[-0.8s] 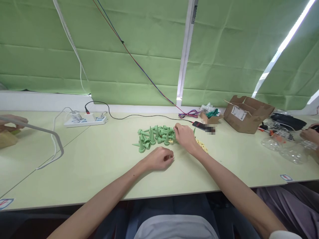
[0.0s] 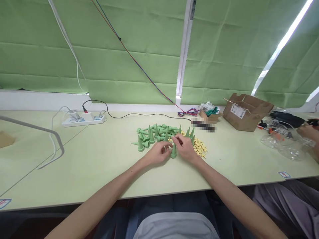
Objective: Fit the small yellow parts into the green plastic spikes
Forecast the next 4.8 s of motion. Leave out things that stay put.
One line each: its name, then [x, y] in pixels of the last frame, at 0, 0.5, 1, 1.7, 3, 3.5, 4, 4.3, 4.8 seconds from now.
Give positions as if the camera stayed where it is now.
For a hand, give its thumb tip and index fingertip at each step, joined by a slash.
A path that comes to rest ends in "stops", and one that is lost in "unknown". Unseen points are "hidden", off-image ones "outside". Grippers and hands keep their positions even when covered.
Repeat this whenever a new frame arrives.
green plastic spike: [173, 152] [173, 152] [174, 156] [173, 156] [165, 157] stops
small yellow part: hidden hidden hidden hidden hidden hidden hidden [191, 148] [184, 146]
left hand: [172, 151]/[172, 150] [174, 153]/[170, 155] [176, 158]/[175, 158] [175, 157]/[169, 157] [168, 147]/[159, 154] [168, 141]/[162, 153] stops
right hand: [173, 138]/[175, 143] [171, 140]/[173, 145] [170, 142]/[172, 147] [171, 141]/[174, 147] [175, 149]/[178, 154] [193, 150]/[191, 149] [193, 151]/[191, 150] [193, 150]/[191, 150] [185, 147]/[182, 143]

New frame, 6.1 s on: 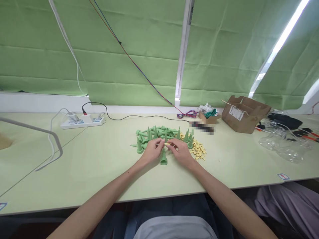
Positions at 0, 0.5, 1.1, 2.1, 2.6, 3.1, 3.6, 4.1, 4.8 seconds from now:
green plastic spike: [163, 159] [163, 159] [164, 159] [162, 144] [162, 144] [163, 146] [163, 146] [165, 144] [166, 143]
left hand: [166, 140]/[161, 149] [167, 144]/[162, 150] [167, 154]/[166, 156] [163, 137]/[161, 140] [164, 137]/[160, 140] [165, 139]/[160, 142] [166, 140]/[161, 143] [168, 142]/[167, 141] [164, 139]/[164, 141]

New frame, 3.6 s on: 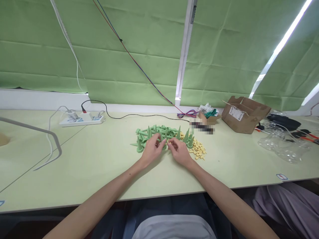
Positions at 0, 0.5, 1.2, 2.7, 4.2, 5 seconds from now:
green plastic spike: [163, 145] [165, 144] [166, 143] [167, 141] stops
left hand: [166, 140]/[161, 143] [168, 142]/[167, 141] [164, 138]/[164, 141] [169, 143]/[163, 147] [167, 138]/[169, 149] [170, 144]/[167, 148]

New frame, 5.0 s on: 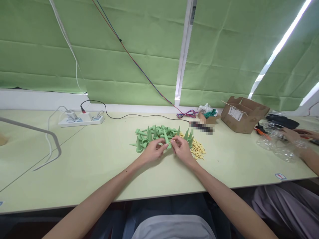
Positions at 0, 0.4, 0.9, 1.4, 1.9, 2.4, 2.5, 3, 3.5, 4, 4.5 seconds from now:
green plastic spike: [167, 140] [168, 141] [167, 142] [166, 141] [166, 140] [168, 143] [168, 144] [169, 147] [169, 147] [168, 145] [164, 139]
left hand: [169, 144]/[167, 149] [169, 145]/[167, 146] [167, 145]/[168, 145] [166, 143]/[166, 142] [165, 136]/[165, 148] [167, 138]/[167, 149] [168, 140]/[167, 150] [170, 144]/[165, 148] [169, 145]/[165, 143] [169, 143]/[165, 142] [164, 134]/[166, 147]

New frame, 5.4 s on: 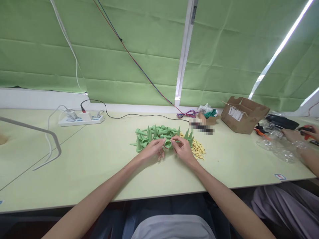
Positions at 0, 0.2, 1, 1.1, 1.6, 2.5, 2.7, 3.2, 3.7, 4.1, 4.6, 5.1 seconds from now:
green plastic spike: [168, 143] [168, 143] [168, 141] [168, 141] [167, 141] [166, 139] [166, 140] [168, 146] [168, 150] [168, 149] [167, 139] [166, 143]
left hand: [167, 140]/[170, 146] [168, 141]/[168, 147] [168, 146]/[168, 146] [168, 146]/[168, 146] [168, 143]/[167, 144] [164, 135]/[163, 148] [166, 136]/[166, 150] [168, 141]/[165, 151] [170, 145]/[164, 148] [170, 146]/[165, 145] [168, 143]/[164, 142] [166, 137]/[165, 148]
right hand: [171, 141]/[170, 143] [171, 141]/[170, 143] [171, 141]/[171, 144] [170, 141]/[171, 144] [171, 139]/[171, 142] [173, 138]/[173, 144] [171, 140]/[171, 144] [171, 141]/[171, 145] [171, 141]/[172, 147] [171, 140]/[175, 148] [172, 138]/[173, 145] [171, 141]/[170, 146]

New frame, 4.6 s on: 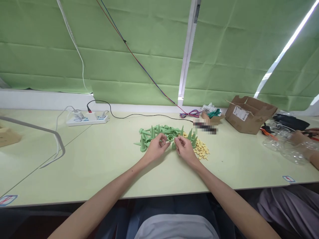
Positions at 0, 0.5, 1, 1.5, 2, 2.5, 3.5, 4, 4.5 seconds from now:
green plastic spike: [170, 138] [169, 143] [170, 144] [170, 142] [171, 142] [169, 139] [170, 149] [171, 150] [171, 141]
left hand: [171, 142]/[167, 142] [169, 136]/[168, 147] [171, 141]/[170, 148] [172, 146]/[167, 149] [171, 145]/[171, 146] [169, 141]/[167, 140] [172, 144]/[166, 149] [173, 146]/[169, 144] [172, 146]/[172, 141]

